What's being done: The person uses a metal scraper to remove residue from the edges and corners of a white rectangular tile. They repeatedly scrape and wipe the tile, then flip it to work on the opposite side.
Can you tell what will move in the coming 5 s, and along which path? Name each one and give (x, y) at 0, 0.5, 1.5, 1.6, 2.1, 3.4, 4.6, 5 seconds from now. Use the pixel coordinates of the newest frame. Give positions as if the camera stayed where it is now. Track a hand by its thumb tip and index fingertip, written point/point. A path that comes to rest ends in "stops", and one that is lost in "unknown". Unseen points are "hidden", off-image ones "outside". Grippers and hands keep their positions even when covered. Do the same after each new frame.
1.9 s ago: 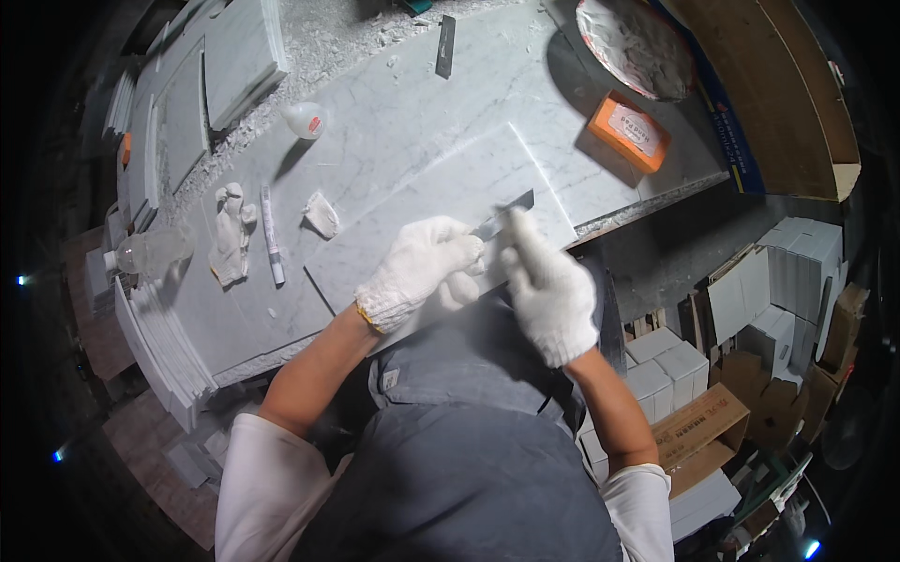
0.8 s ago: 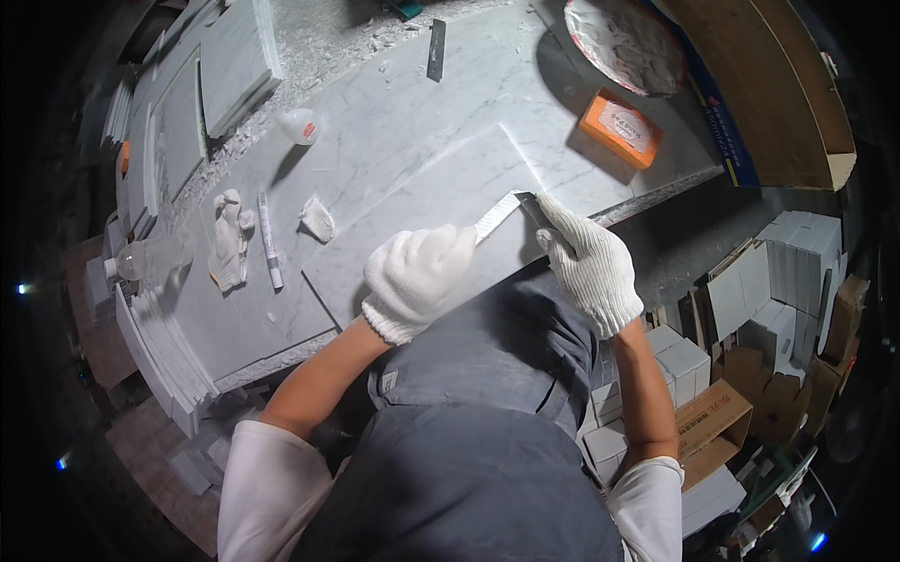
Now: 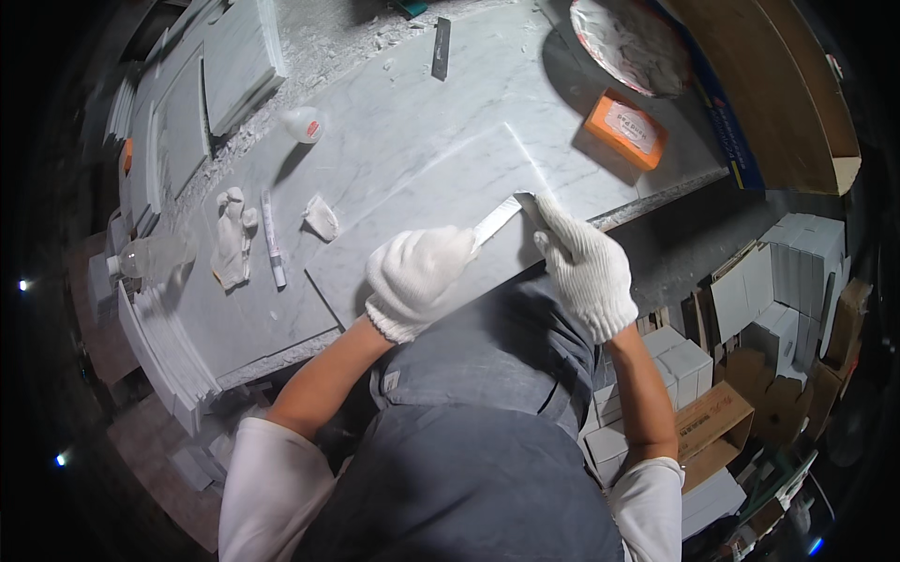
shiny metal scraper blade: (496, 219) (498, 216) (500, 211) (495, 216) (574, 194) (591, 31) stops
dark metal scraper blade: (532, 212) (521, 218) (497, 237) (525, 215) (579, 195) (685, 83) stops
left hand: (455, 257)/(467, 237) (460, 255)/(469, 238) (465, 253)/(467, 237) (461, 245)/(464, 230) (478, 198)/(477, 178) (486, 227)/(479, 166) (469, 401)/(467, 393) (346, 331)/(346, 305)
right hand: (526, 254)/(520, 214) (520, 258)/(521, 218) (510, 264)/(509, 230) (530, 244)/(532, 204) (566, 227)/(586, 183) (720, 85)/(733, 66) (495, 300)/(485, 300) (447, 285)/(447, 306)

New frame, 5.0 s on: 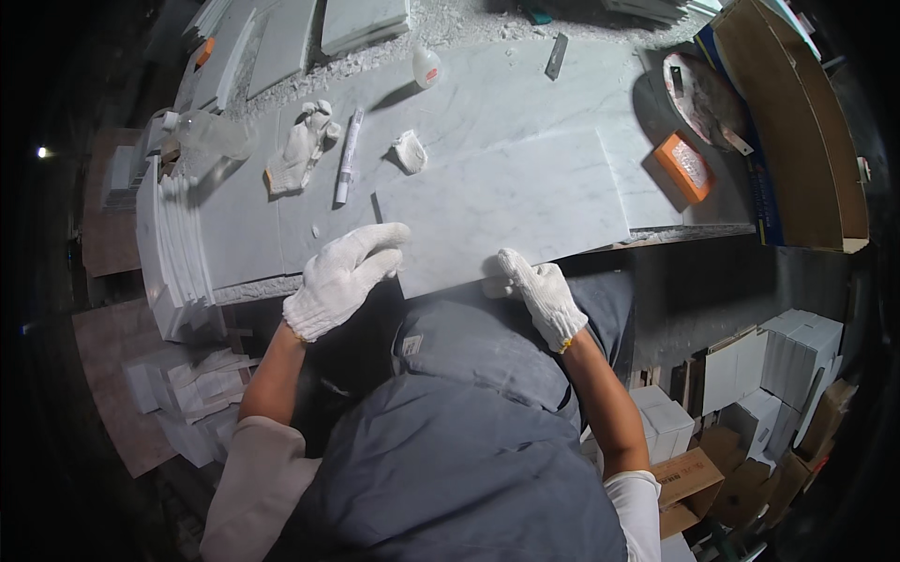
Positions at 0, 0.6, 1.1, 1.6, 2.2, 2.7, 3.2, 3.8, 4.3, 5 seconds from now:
white rectangular marble tile: (503, 211) (515, 217) (529, 218) (530, 195) (535, 202) (530, 175) (492, 137) (521, 210) (561, 184) (556, 194)
left hand: (397, 261)/(402, 240) (373, 232)/(380, 232) (416, 250)/(426, 243) (409, 231)/(432, 258) (416, 237)/(438, 267) (374, 227)/(371, 217) (425, 179)/(414, 141) (443, 203)/(455, 168) (468, 143)/(489, 114) (561, 192)/(565, 135)
right hand: (501, 254)/(489, 279) (532, 252)/(510, 270) (560, 234)/(526, 258) (563, 189)/(521, 228) (523, 221)/(520, 249) (493, 176)/(500, 220) (549, 182)/(537, 179) (616, 201)/(652, 160) (647, 219)/(659, 212) (650, 234)/(660, 221)

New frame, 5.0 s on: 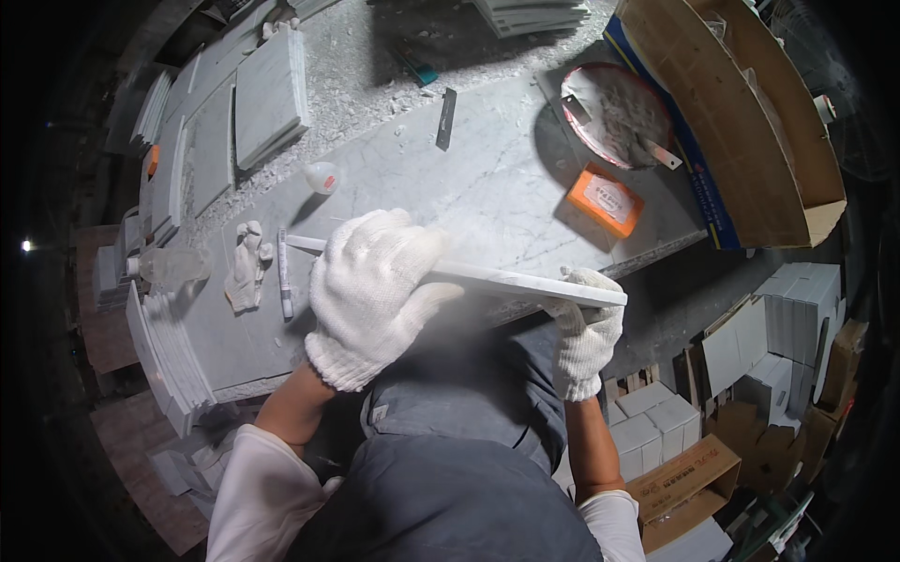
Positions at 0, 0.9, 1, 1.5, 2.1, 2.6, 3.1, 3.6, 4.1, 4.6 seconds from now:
white rectangular marble tile: (461, 281) (453, 286) (455, 288) (451, 290) (450, 303) (452, 299) (454, 294) (458, 295) (466, 284) (462, 292)
gray metal scraper blade: (446, 118) (446, 118) (446, 118) (446, 118) (448, 102) (448, 100) (457, 87) hidden hidden hidden
left hand: (450, 294)/(437, 241) (318, 316)/(303, 284) (298, 310)/(288, 277) (402, 156)/(397, 142) (447, 125)/(427, 114) (434, 110)/(427, 106) (441, 92)/(436, 85) (422, 321)/(449, 302) (440, 306)/(446, 288) (445, 302)/(451, 283)
right hand: (561, 303)/(581, 273) (581, 295)/(596, 277) (580, 297)/(596, 279) (573, 310)/(589, 287) (545, 322)/(569, 301) (557, 321)/(571, 293) (563, 313)/(570, 288) (556, 313)/(580, 277) (554, 303)/(576, 276) (548, 320)/(591, 261)

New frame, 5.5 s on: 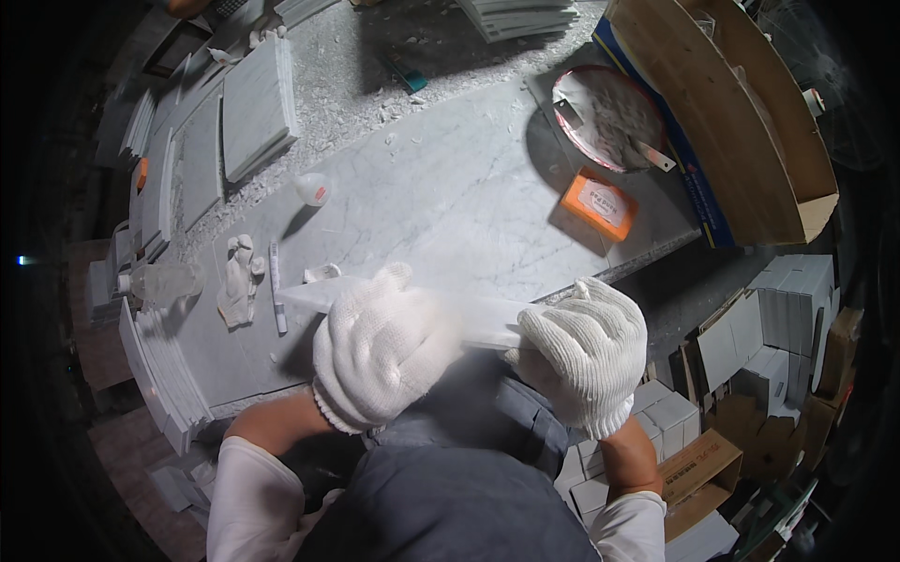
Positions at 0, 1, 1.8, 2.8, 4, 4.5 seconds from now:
white rectangular marble tile: (457, 312) (455, 326) (430, 301) (467, 274) (439, 287) (465, 279)
gray metal scraper blade: hidden hidden (332, 289) (371, 293) hidden (446, 283)
left hand: (427, 349)/(454, 331) (447, 382)/(466, 347) (343, 311)/(343, 273) (371, 327)/(363, 268) (475, 344)/(492, 317) (455, 327)/(450, 300)
right hand: (523, 342)/(531, 317) (511, 379)/(513, 344) (535, 330)/(531, 305) (559, 297)/(569, 273) (539, 325)/(544, 297) (552, 293)/(562, 276)

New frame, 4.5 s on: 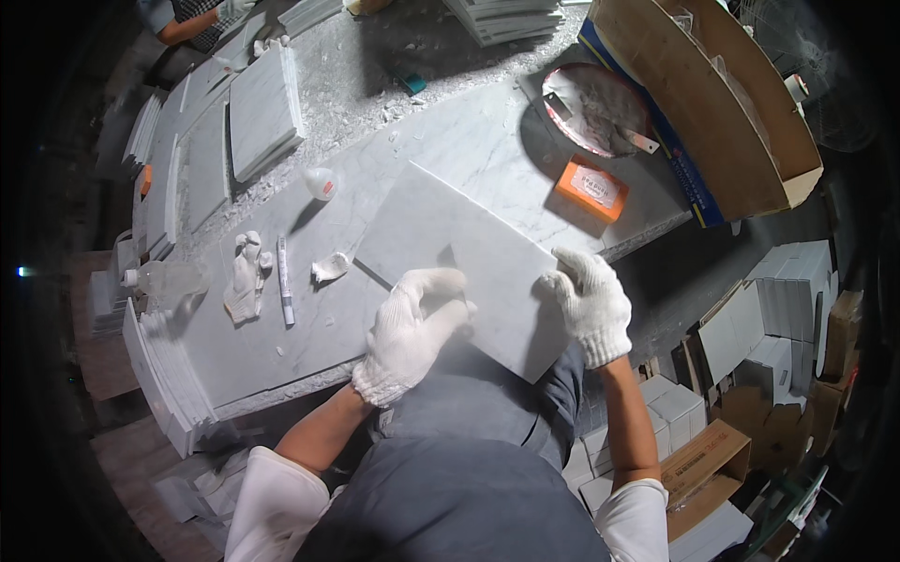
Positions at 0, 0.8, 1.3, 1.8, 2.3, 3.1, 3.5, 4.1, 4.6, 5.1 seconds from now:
dark metal scraper blade: (641, 142) (646, 129) (641, 134) (507, 319) (452, 273) (469, 271) (476, 269) (434, 294) (440, 287) (449, 278)
gray metal scraper blade: (450, 264) (443, 249) (437, 267) (441, 280) (442, 288) (448, 294) (452, 295) (467, 278) (468, 274) (470, 272)
left hand: (460, 307)/(454, 282) (442, 298)/(437, 260) (431, 321)/(407, 280) (421, 317)/(409, 292) (424, 316)/(414, 296) (431, 319)/(425, 308) (436, 316)/(432, 307) (444, 310)/(439, 309) (446, 304)/(444, 306) (449, 302)/(447, 304)
right hand: (552, 274)/(560, 258) (651, 132)/(665, 114) (644, 126)/(653, 121) (538, 322)/(529, 305) (482, 289)/(477, 261) (487, 297)/(481, 262) (492, 298)/(487, 261) (459, 330)/(444, 290) (472, 314)/(460, 276) (472, 306)/(456, 270)

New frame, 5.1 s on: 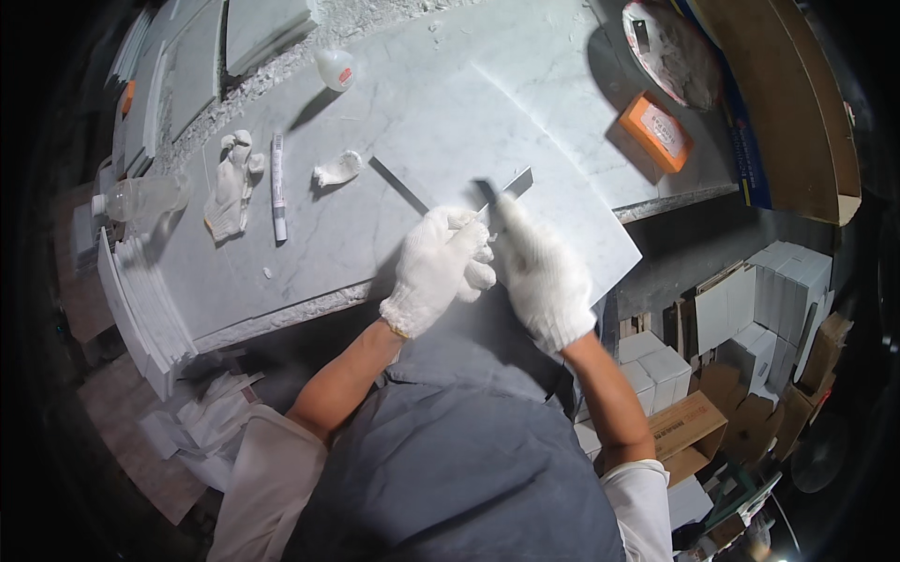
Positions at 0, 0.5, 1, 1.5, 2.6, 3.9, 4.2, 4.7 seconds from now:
dark metal scraper blade: (489, 197) (497, 190) (516, 182) (568, 184) (494, 207) (483, 232) (493, 233) (493, 213)
gray metal scraper blade: (510, 192) (508, 194) (502, 200) (504, 204) (512, 203) (515, 209) (520, 209) (526, 205)
left hand: (483, 225)/(476, 226) (486, 221)/(477, 225) (483, 221)/(478, 227) (477, 233)/(473, 205) (475, 239)/(471, 244) (493, 246)/(487, 242) (504, 241)/(501, 244) (508, 246)/(499, 249)
right hand: (509, 233)/(496, 189) (521, 235)/(503, 197) (521, 229)/(513, 187) (563, 229)/(566, 180) (504, 247)/(506, 202) (519, 267)/(519, 235) (530, 274)/(534, 242) (530, 264)/(529, 247)

